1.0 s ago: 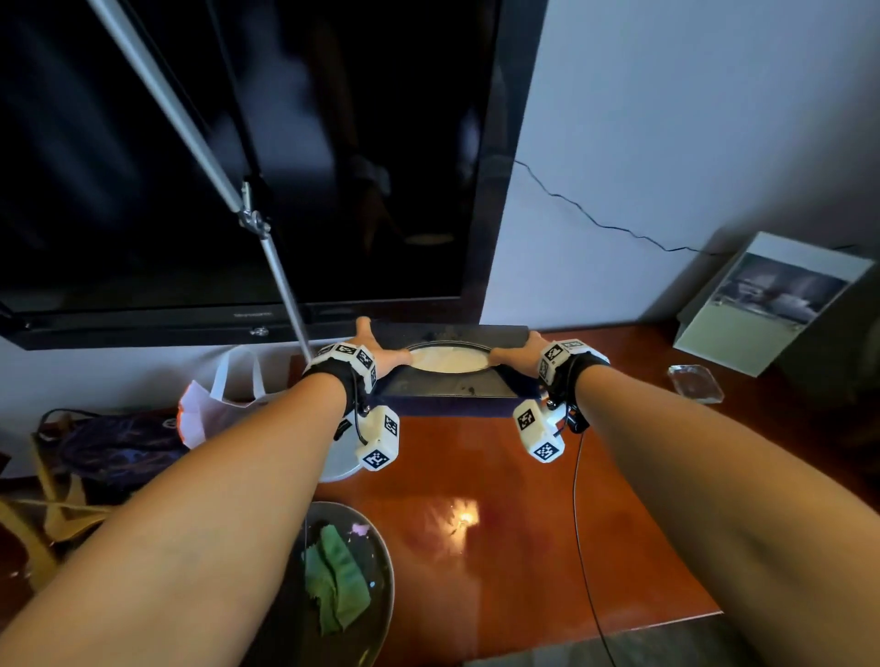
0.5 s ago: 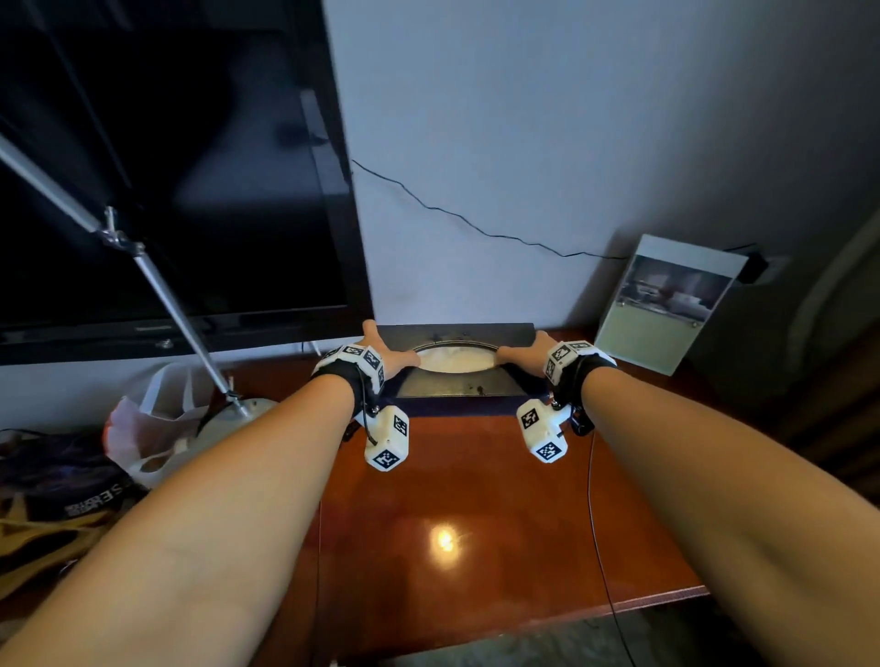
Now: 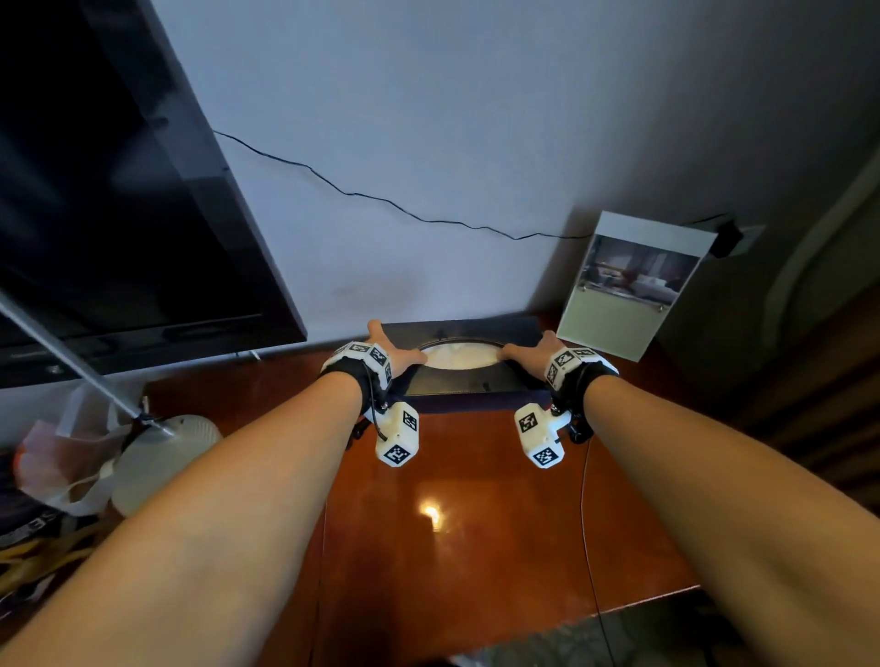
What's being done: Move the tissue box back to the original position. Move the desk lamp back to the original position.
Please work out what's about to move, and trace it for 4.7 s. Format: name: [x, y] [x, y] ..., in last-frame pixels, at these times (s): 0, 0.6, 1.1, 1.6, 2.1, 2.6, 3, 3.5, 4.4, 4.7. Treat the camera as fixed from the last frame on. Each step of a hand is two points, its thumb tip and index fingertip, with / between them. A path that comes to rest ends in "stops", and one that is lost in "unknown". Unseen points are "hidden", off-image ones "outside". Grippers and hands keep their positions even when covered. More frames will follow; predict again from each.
dark blue tissue box: [462, 362] [458, 384] [458, 390] [456, 386] [453, 377] [452, 367] [454, 360] [449, 351] stops
left hand: [431, 358]/[382, 328] [424, 355]/[394, 325] [424, 362]/[394, 334] [419, 365]/[393, 357] [424, 365]/[388, 365] [421, 354]/[393, 353] [416, 352]/[390, 341] [413, 313]/[393, 300] [69, 312]/[57, 306] outside
right hand: [494, 350]/[543, 338] [481, 359]/[520, 359] [480, 365]/[521, 359] [474, 375]/[503, 374] [477, 351]/[512, 348] [479, 340]/[509, 340] [490, 343]/[506, 331] [474, 311]/[478, 294] [200, 295]/[209, 263] [12, 267]/[39, 234]

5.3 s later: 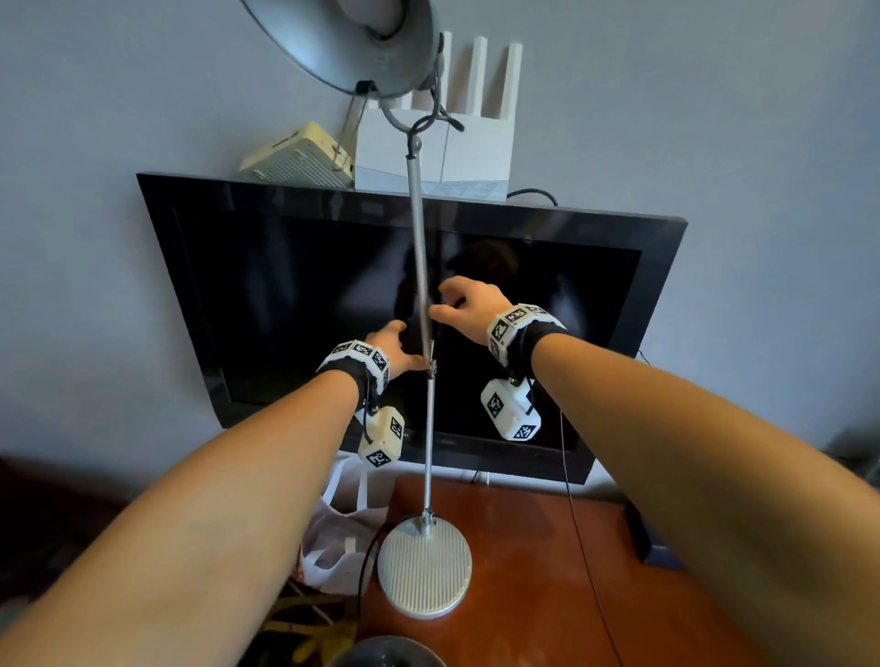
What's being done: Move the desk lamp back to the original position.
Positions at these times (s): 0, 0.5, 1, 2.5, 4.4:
silver desk lamp with round base: [424, 565] [422, 566] [423, 564] [579, 620] [590, 544]
left hand: [429, 364]/[402, 326] [441, 375]/[429, 369] [445, 366]/[437, 357] [643, 394]/[633, 389] [639, 356]/[618, 354]
right hand: [429, 309]/[442, 292] [409, 314]/[419, 311] [417, 298]/[427, 301] [652, 314]/[648, 314] [657, 291]/[659, 291]

